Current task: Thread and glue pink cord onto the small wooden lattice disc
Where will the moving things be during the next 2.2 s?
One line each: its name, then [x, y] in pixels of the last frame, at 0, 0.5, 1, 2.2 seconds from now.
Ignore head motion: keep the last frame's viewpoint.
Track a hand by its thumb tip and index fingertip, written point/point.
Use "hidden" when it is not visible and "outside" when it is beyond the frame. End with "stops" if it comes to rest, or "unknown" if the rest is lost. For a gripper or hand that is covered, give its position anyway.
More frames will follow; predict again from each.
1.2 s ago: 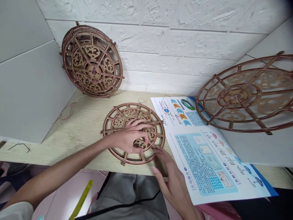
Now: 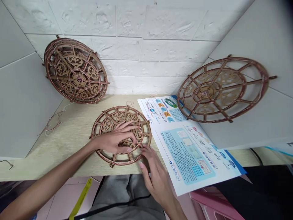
thin pink cord: [136, 145] [132, 132] [136, 139] [133, 142]
left hand: [132, 149]/[133, 145] [131, 137]/[130, 134] [131, 143]/[131, 140] [132, 142]/[127, 141]
right hand: [141, 163]/[139, 152] [129, 189]/[125, 170] [141, 172]/[137, 156] [204, 172]/[199, 177]

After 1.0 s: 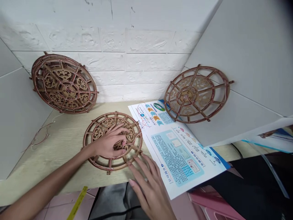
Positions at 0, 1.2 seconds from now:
right hand: [133, 179]/[128, 163] [192, 172]/[189, 177]

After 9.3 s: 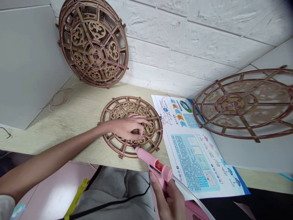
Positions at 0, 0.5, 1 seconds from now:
right hand: [151, 177]/[152, 179] [153, 182]/[151, 176] [155, 178]/[156, 160]

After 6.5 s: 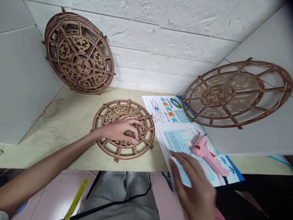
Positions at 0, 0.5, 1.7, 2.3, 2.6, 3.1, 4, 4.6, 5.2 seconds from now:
left hand: [136, 144]/[135, 142] [135, 138]/[133, 141] [126, 145]/[124, 143] [128, 145]/[125, 144] [129, 144]/[125, 142] [129, 143]/[126, 142] [126, 144]/[125, 143] [123, 144]/[125, 142] [123, 144]/[125, 143]
right hand: [174, 162]/[171, 153] [138, 143]/[135, 135] [138, 143]/[138, 143] [138, 142]/[138, 144] [139, 142]/[138, 144] [140, 143]/[138, 145] [141, 142]/[138, 143] [141, 142]/[139, 146] [141, 142]/[140, 146]

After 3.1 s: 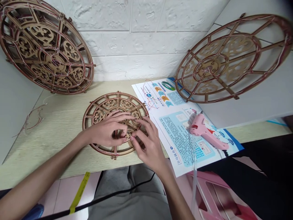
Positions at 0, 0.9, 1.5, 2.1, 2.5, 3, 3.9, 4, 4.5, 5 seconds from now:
thin pink cord: [129, 136] [129, 136] [129, 137] [129, 136] [129, 135] [136, 130] stops
left hand: [123, 139]/[120, 138] [121, 140]/[119, 139] [118, 141]/[119, 139] [118, 141]/[119, 139] [117, 141]/[119, 139] [127, 134]/[124, 135] [135, 138]/[131, 138] stops
right hand: [134, 136]/[132, 138] [134, 135]/[132, 137] [134, 135]/[133, 139] [134, 135]/[134, 140] [134, 135]/[134, 140] [148, 136]/[144, 129] [143, 140]/[137, 132] [141, 142]/[137, 132] [145, 138]/[137, 128] [143, 139]/[138, 131]

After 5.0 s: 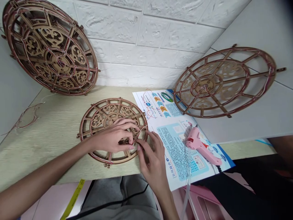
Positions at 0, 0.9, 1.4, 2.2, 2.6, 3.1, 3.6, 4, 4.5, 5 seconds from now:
right hand: [141, 148]/[137, 140] [142, 141]/[134, 137] [138, 141]/[135, 141] [139, 142]/[137, 140] [139, 143]/[137, 140] [139, 144]/[137, 140] [138, 152]/[134, 142] [138, 151]/[136, 137] [137, 156]/[135, 140] [136, 158]/[135, 144]

